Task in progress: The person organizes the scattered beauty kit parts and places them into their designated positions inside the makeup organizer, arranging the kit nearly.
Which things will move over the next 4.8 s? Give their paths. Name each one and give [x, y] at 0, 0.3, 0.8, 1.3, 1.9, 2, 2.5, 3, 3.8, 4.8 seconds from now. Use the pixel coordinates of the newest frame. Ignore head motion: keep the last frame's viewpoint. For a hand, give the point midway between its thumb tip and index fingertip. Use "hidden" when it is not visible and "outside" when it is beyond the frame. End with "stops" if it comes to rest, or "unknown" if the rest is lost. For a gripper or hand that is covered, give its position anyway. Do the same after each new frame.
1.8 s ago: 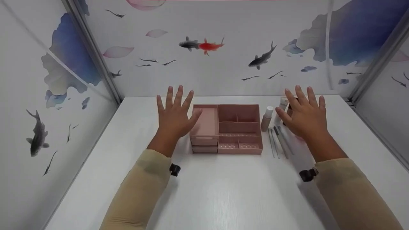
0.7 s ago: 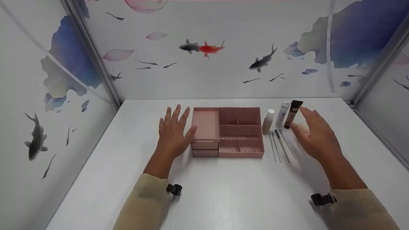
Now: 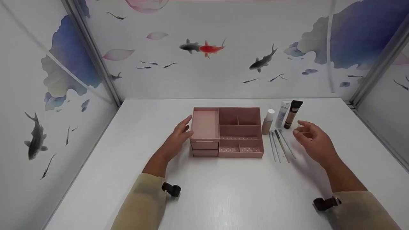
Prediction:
pale lilac makeup brush: [288, 145] [288, 145] [288, 145] [288, 145] [288, 144] [288, 144] [288, 141] [288, 135] [275, 124] [229, 119]
right hand: [297, 126] [294, 131] [292, 139] [291, 146] [291, 147] [291, 147] [293, 143] [293, 139] [276, 132] [232, 121]

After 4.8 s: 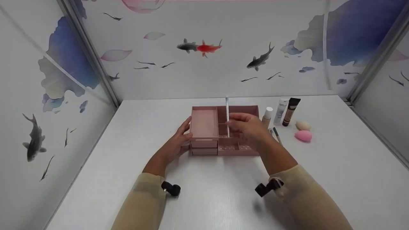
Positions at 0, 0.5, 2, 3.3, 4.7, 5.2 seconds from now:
pale lilac makeup brush: [228, 117] [211, 113] [193, 124] stops
right hand: [230, 120] [214, 117] [202, 120] [244, 121] [282, 132] [282, 138]

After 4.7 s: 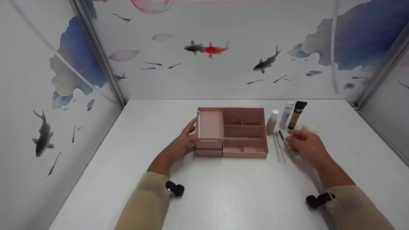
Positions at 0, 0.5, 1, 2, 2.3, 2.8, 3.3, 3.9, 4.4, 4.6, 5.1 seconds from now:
beige makeup brush with dark tip: [286, 146] [286, 146] [286, 146] [287, 146] [288, 143] [290, 136] [281, 130] [261, 128] [234, 126] [226, 123] [210, 115]
right hand: [288, 135] [287, 141] [286, 145] [289, 144] [290, 141] [289, 136] [281, 130] [261, 127] [237, 124] [229, 122] [214, 115]

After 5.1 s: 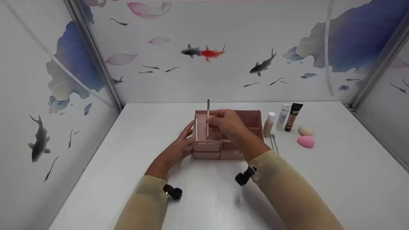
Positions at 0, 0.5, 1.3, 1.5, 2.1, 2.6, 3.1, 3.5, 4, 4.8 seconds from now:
beige makeup brush with dark tip: [208, 118] [206, 121] [199, 127] stops
right hand: [211, 118] [209, 119] [210, 119] [213, 117] [239, 124] [261, 124] [279, 130] [280, 133] [281, 139] [279, 148]

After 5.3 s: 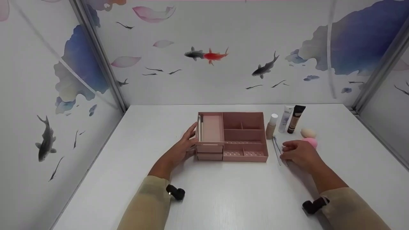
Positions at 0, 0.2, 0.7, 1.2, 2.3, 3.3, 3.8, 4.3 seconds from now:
white makeup brush with fluffy tip: [281, 151] [281, 152] [284, 151] [288, 144] [263, 140] [229, 134] [218, 123] [215, 122]
right hand: [281, 151] [282, 150] [286, 149] [287, 143] [265, 141] [232, 132] [221, 122] [218, 121]

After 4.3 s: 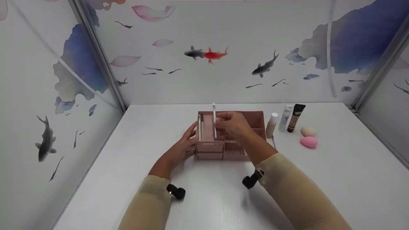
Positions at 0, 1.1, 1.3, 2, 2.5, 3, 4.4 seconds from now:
white makeup brush with fluffy tip: [215, 121] [209, 128] stops
slim white makeup brush: [274, 144] [274, 144] [274, 144] [274, 144] [274, 144] [274, 144] [274, 152]
right hand: [218, 120] [234, 121] [240, 123] [267, 130] [277, 133] [279, 138] [278, 147]

